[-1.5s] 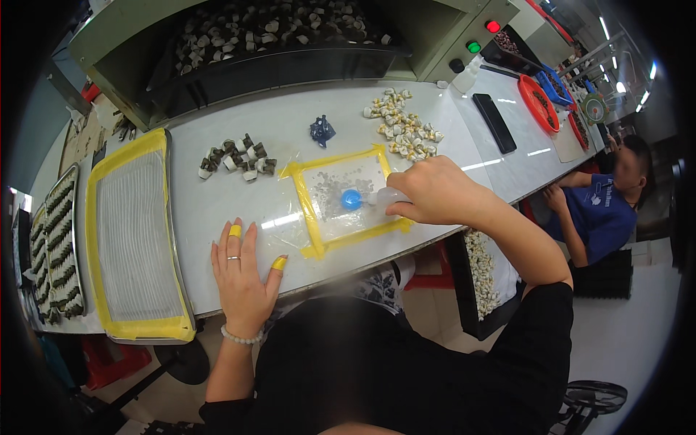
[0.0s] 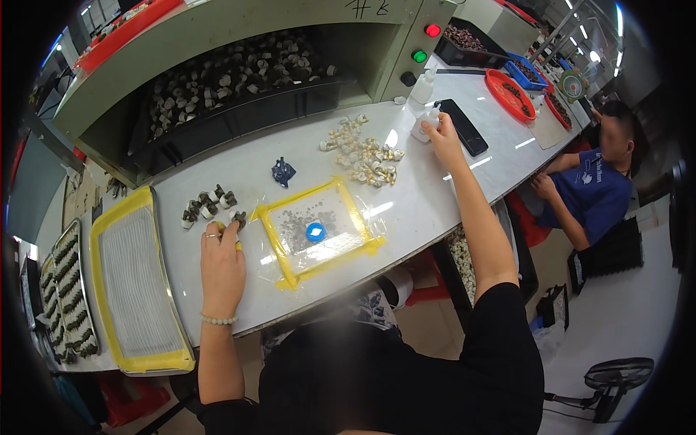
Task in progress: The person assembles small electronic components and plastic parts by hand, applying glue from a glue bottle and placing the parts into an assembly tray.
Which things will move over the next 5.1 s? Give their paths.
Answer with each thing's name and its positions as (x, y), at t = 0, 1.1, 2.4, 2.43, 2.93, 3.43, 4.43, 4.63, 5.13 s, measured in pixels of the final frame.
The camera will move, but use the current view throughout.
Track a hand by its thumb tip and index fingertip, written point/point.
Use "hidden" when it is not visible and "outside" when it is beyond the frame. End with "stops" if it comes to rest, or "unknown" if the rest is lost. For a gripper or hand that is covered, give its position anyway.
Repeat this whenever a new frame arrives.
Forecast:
dark olive and white plastic part: (219, 227) (277, 265) (294, 262) (294, 262) (294, 262) (299, 263) stops
small white and gold plastic part: hidden (361, 212) (321, 229) (321, 229) (322, 227) (325, 236) (332, 224) (333, 226) (318, 252)
left hand: (232, 250)/(233, 222) (279, 274)/(276, 255) (289, 270)/(288, 254) stops
right hand: (422, 122)/(427, 115) (366, 216)/(360, 201) (329, 232)/(319, 220) (329, 232)/(319, 220) (329, 231)/(321, 220) (329, 242)/(319, 228) (338, 231)/(329, 218) (339, 231)/(330, 220) (323, 254)/(311, 240)

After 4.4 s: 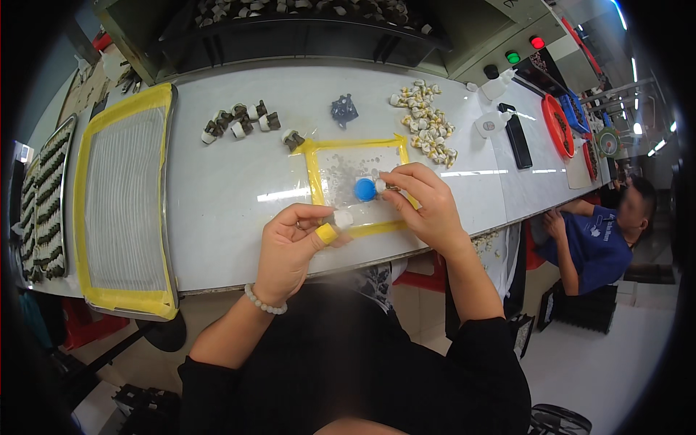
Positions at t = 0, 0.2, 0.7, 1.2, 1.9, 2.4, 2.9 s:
dark olive and white plastic part: (339, 219) (340, 219) (343, 220) (342, 226) (225, 210) (216, 211) (216, 211)
small white and gold plastic part: (382, 186) (382, 188) (365, 213) (356, 224) (230, 197) (224, 193) (224, 193)
dark olive and white plastic part: (294, 140) (294, 140) (294, 140) (294, 140) (294, 140) (290, 141) (290, 179)
small white and gold plastic part: hidden hidden hidden hidden (447, 158) (404, 180) (397, 192)
left hand: (329, 228)/(328, 208) (329, 228)/(328, 208) (329, 227)/(328, 208) (334, 234)/(334, 218) (228, 230)/(222, 210) (288, 171)/(297, 137) (284, 196)/(282, 170)
right hand: (386, 195)/(383, 178) (387, 196)/(382, 180) (371, 217)/(363, 198) (364, 231)/(355, 212) (452, 164)/(457, 153) (417, 187)/(417, 170) (401, 201)/(401, 186)

